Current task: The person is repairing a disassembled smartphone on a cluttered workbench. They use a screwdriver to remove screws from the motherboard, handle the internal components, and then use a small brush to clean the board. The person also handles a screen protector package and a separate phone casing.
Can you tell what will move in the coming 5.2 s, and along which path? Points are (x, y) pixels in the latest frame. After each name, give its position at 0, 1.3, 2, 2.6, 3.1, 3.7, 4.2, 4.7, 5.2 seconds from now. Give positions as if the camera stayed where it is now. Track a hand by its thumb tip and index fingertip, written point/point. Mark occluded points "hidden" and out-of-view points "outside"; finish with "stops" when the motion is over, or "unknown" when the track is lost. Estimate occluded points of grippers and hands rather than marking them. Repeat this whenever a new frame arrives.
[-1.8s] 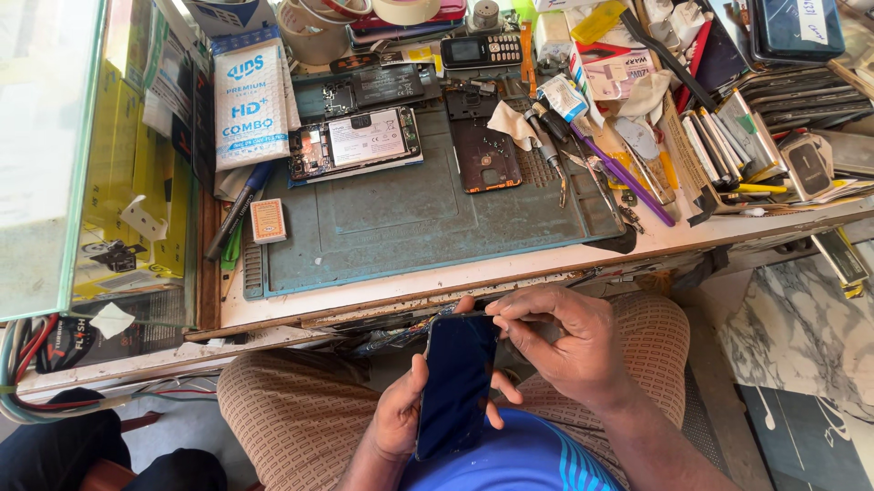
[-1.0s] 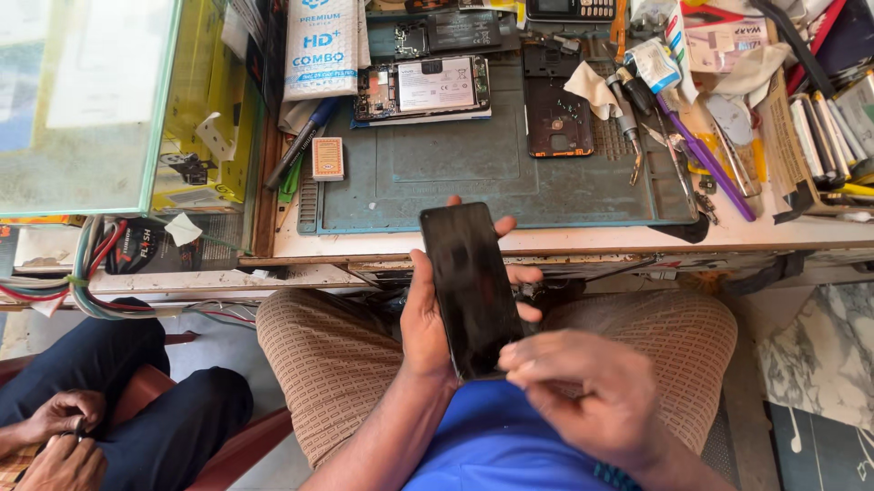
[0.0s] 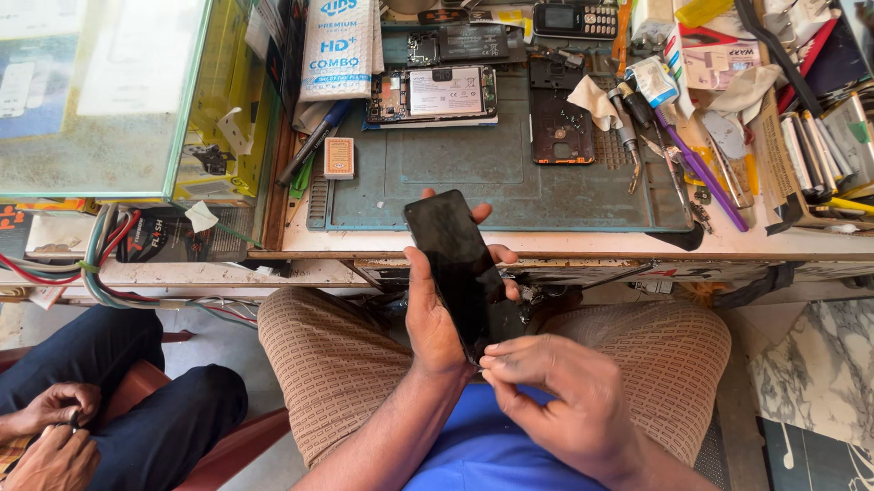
black smartphone display assembly: (463, 276) (472, 279) (489, 231) (481, 218) (477, 271) (497, 359) (499, 368) (503, 381) (507, 361)
small thin stick: hidden hidden hidden hidden hidden hidden (519, 297) (534, 308) (550, 304)
left hand: (402, 247)/(430, 190) (408, 243)/(437, 192) (479, 197)/(425, 187) (455, 189)/(419, 183) (433, 229)/(446, 174) (472, 308)/(539, 286) (487, 310)/(555, 336) (507, 321)/(561, 345) (472, 305)/(543, 276)
right hand: (493, 376)/(502, 366) (543, 358)/(557, 351) (579, 291)/(593, 287) (562, 290)/(584, 294) (552, 308)/(568, 302) (550, 298)/(559, 285) (542, 311)/(552, 300) (558, 314)/(566, 301) (601, 296)/(610, 282)

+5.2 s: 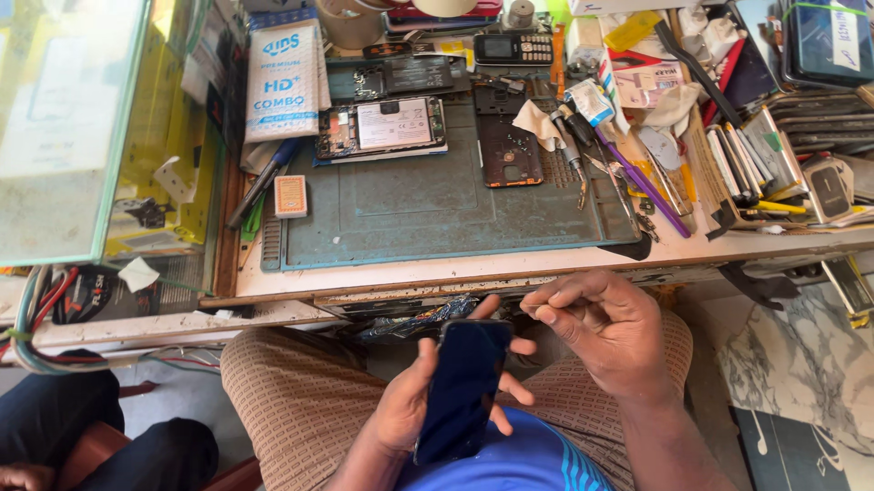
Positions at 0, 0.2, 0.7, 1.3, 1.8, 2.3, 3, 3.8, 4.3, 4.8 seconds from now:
black smartphone display assembly: (463, 391) (462, 391) (470, 391) (458, 378) (460, 377) (462, 380) (466, 379) (465, 381) (462, 380) (450, 377)
small thin stick: (501, 329) (507, 327) (521, 321) (505, 325) (495, 330) (495, 331) (500, 331) (495, 325) (493, 323) (498, 341)
left hand: (423, 339)/(494, 301) (415, 339)/(491, 299) (426, 337)/(507, 310) (404, 322)/(479, 295) (409, 323)/(480, 295) (412, 328)/(480, 297) (414, 330)/(481, 295) (418, 338)/(480, 324) (413, 343)/(471, 325) (392, 328)/(453, 286)
right hand: (549, 316)/(555, 303) (545, 326)/(551, 314) (538, 331)/(534, 307) (520, 335)/(516, 321) (504, 341)/(503, 333) (506, 343)/(505, 335) (508, 342)/(510, 339) (504, 338)/(499, 329) (501, 342)/(499, 322) (507, 352)/(506, 339)

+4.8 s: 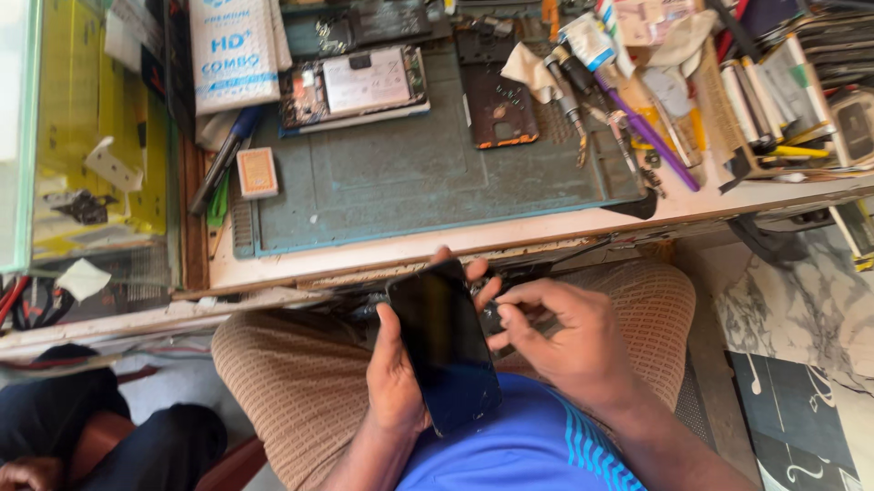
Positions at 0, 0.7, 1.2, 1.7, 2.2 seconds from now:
black smartphone display assembly: (444, 348) (392, 320) (435, 430) (426, 418) (446, 367)
small thin stick: (493, 304) (492, 348) (491, 390) (461, 388) (477, 289)
left hand: (376, 302)/(441, 249) (306, 318)/(357, 233) (318, 365)/(413, 298) (412, 343)/(488, 360) (391, 317)/(496, 306)
right hand: (503, 315)/(501, 301) (477, 352)/(466, 349) (504, 383)/(499, 374) (474, 390)/(464, 375) (503, 296)/(495, 277)

